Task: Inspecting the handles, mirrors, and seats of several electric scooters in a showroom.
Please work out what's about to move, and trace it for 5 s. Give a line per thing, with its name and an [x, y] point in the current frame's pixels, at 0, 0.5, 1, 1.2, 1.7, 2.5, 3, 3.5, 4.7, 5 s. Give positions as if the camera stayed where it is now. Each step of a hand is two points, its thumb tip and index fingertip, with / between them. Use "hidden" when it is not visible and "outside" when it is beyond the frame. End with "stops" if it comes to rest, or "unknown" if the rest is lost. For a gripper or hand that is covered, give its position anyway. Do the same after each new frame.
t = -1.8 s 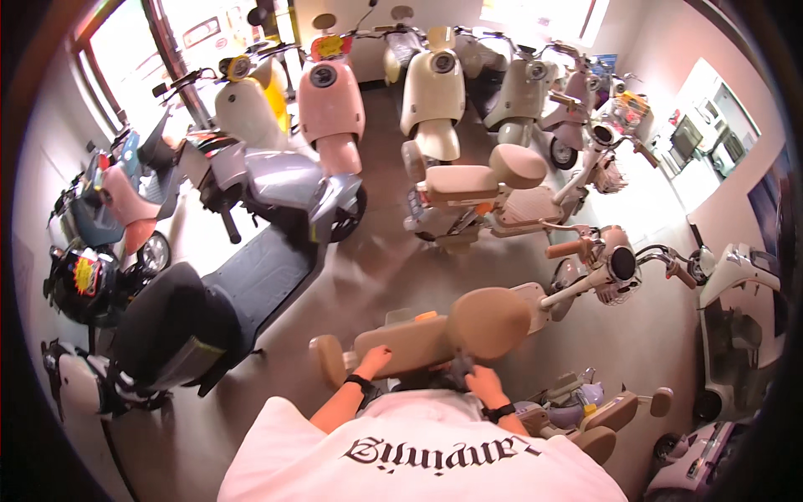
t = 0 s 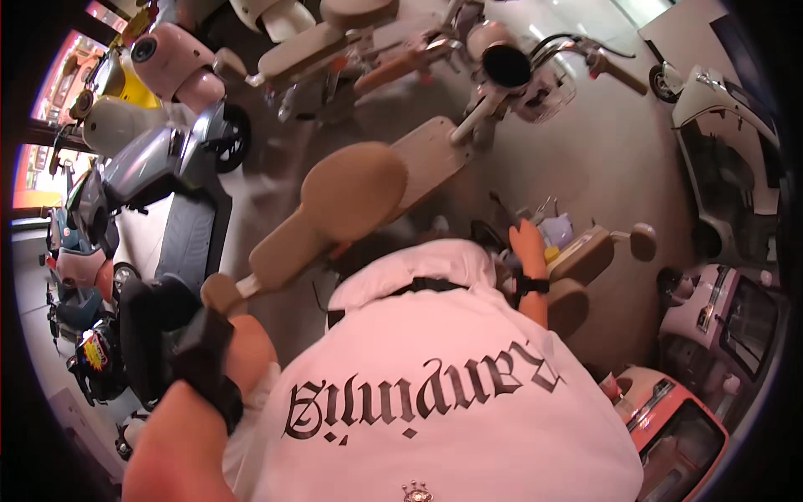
dark gray cleaning cloth: [508, 261] [547, 251] [540, 271] [540, 304] [552, 368] [644, 238] [647, 191] [644, 130] [621, 7] outside
right hand: [512, 227]/[519, 228] [559, 222]/[563, 223] [537, 291]/[536, 296] [546, 316]/[543, 318] [553, 382]/[546, 386] [652, 248]/[646, 254] [655, 197]/[651, 206] [653, 132]/[650, 137] [626, 10]/[618, 4] outside

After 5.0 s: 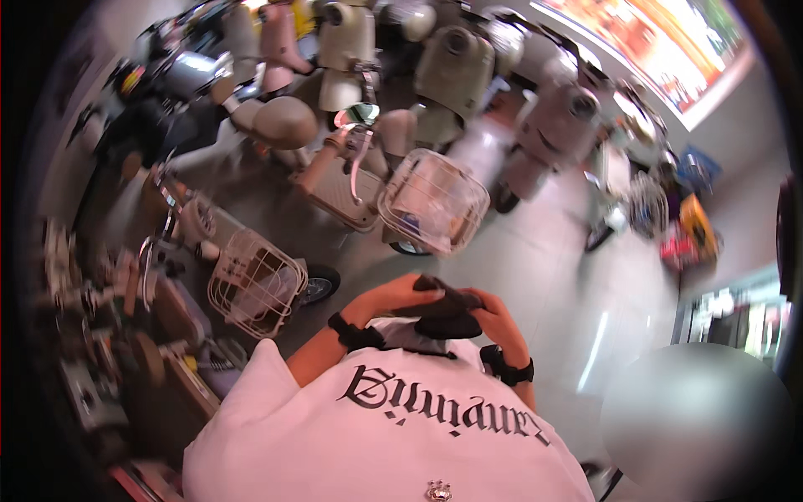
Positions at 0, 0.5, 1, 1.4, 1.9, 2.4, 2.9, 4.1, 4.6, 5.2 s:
dark gray cleaning cloth: [448, 309] [315, 117] [336, 165] [342, 167] [367, 137] [352, 151] [346, 187] [380, 130] [349, 155] [345, 160]
left hand: [440, 295]/[438, 294] [308, 130]/[309, 106] [337, 178]/[344, 155] [329, 202]/[341, 176] [354, 148]/[376, 129] [335, 180]/[359, 158] [321, 221]/[351, 202] [370, 130]/[377, 127] [331, 184]/[353, 164] [326, 192]/[348, 167]
right hand: [467, 311]/[455, 296] [371, 127]/[349, 106] [361, 173]/[330, 140] [362, 190]/[335, 165] [387, 143]/[373, 122] [375, 171]/[360, 147] [372, 207]/[357, 192] [389, 141]/[384, 131] [375, 181]/[355, 154] [368, 186]/[350, 164]

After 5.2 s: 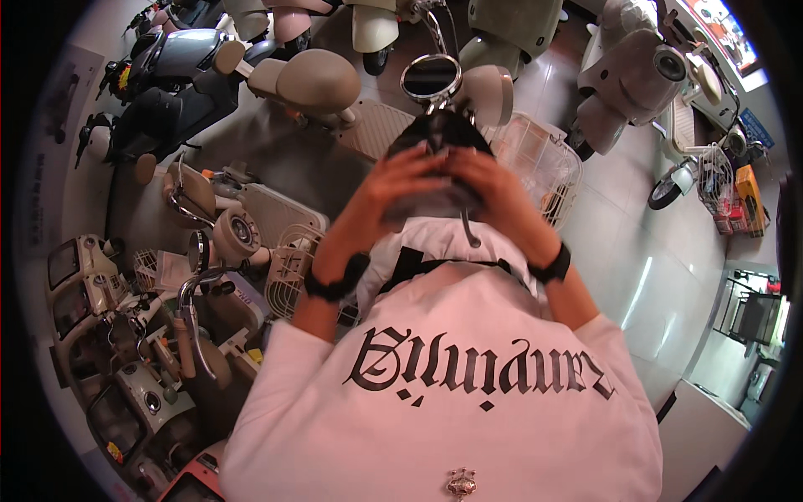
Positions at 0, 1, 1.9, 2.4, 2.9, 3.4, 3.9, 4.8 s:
dark gray cleaning cloth: [438, 163] [463, 239] [499, 285] [383, 118] [468, 172] [481, 89] [458, 85] [457, 87]
left hand: [416, 213]/[450, 183] [451, 274]/[491, 251] [487, 289]/[492, 269] [393, 183]/[378, 155] [492, 221]/[488, 175] [493, 111]/[485, 85] [469, 103]/[456, 90] [470, 88]/[457, 85]
right hand: [472, 196]/[447, 170] [499, 250]/[478, 226] [503, 298]/[491, 290] [427, 137]/[389, 124] [497, 184]/[481, 174] [507, 95]/[486, 81] [464, 85]/[450, 79] [468, 89]/[458, 86]

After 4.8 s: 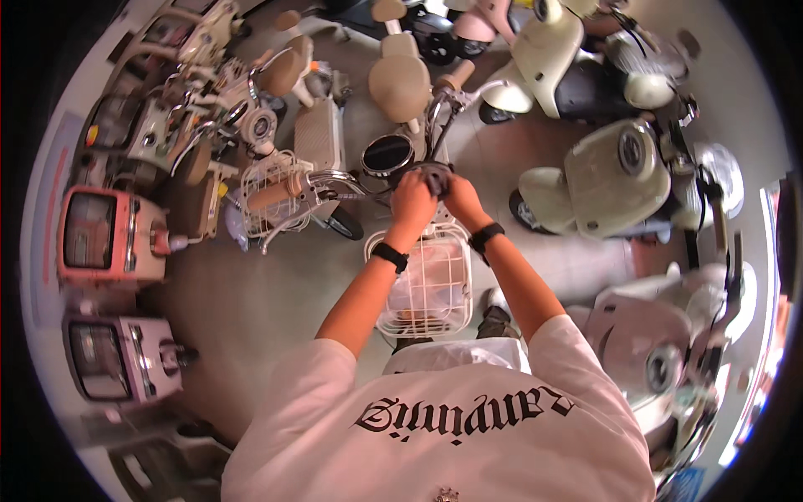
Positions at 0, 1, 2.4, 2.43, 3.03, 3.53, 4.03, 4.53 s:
dark gray cleaning cloth: [432, 179] [383, 237] [435, 245] [438, 242] [437, 234] [468, 161] [495, 154] [452, 31]
left hand: [434, 189]/[430, 178] [384, 253]/[376, 243] [403, 252]/[407, 243] [403, 246]/[405, 237] [417, 238]/[406, 239] [475, 214]/[483, 212] [538, 321]/[551, 321] [561, 327]/[570, 331]
right hand: [441, 189]/[440, 180] [405, 222]/[390, 223] [450, 235]/[441, 241] [448, 233]/[440, 240] [449, 230]/[442, 235] [472, 131]/[466, 143] [498, 128]/[480, 130] [477, 24]/[465, 19]

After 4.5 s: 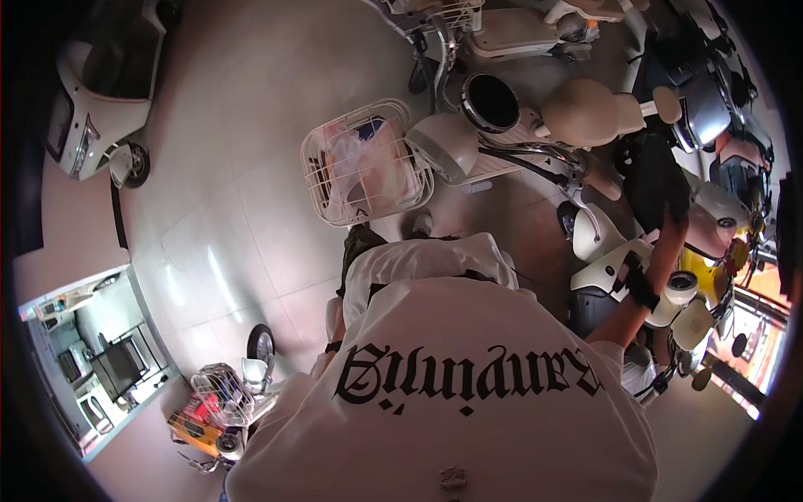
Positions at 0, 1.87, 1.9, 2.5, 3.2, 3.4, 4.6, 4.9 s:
dark gray cleaning cloth: [654, 178] [555, 158] [559, 157] [593, 167] [597, 203] [596, 202] [572, 218] [569, 270]
left hand: [358, 322]/[356, 331] [519, 176]/[552, 148] [522, 180]/[556, 154] [567, 183]/[595, 175] [588, 194]/[592, 186] [582, 202]/[595, 194] [545, 217]/[559, 210] [564, 257]/[568, 256]
right hand: [663, 209]/[668, 194] [561, 184]/[555, 161] [565, 191]/[559, 167] [591, 210]/[593, 188] [601, 220]/[608, 191] [601, 231]/[605, 203] [559, 239]/[567, 207] [573, 281]/[583, 256]

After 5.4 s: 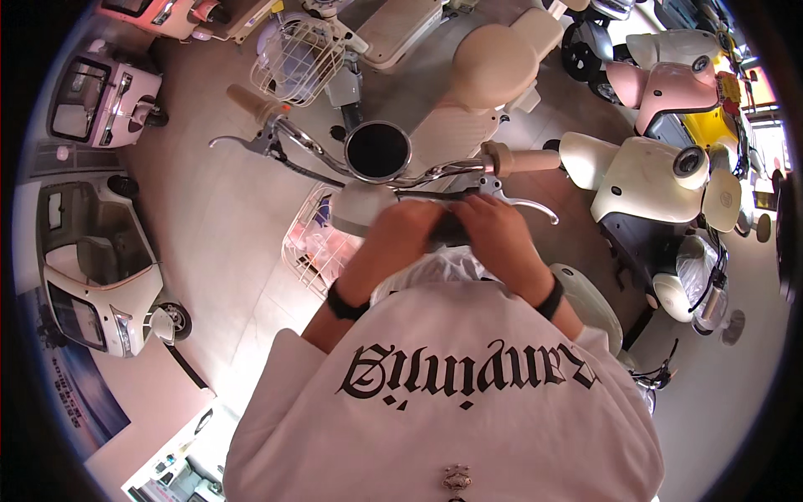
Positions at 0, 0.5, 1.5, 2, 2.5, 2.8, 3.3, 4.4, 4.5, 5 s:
dark gray cleaning cloth: [448, 228] [488, 179] [459, 221] [548, 206] [539, 186] [560, 220] [557, 219] [528, 145] [530, 146] [546, 151]
left hand: [423, 230]/[439, 212] [497, 216]/[512, 196] [444, 231]/[447, 216] [531, 202]/[527, 179] [529, 219]/[547, 198] [549, 216]/[552, 207] [552, 217]/[550, 204] [532, 173]/[537, 142] [532, 162]/[536, 134] [537, 179]/[544, 157]
right hand: [468, 228]/[460, 213] [517, 225]/[510, 202] [475, 225]/[465, 211] [577, 215]/[577, 204] [566, 198]/[572, 182] [571, 226]/[576, 194] [549, 220]/[557, 210] [562, 173]/[545, 134] [561, 170]/[546, 131] [571, 183]/[564, 150]

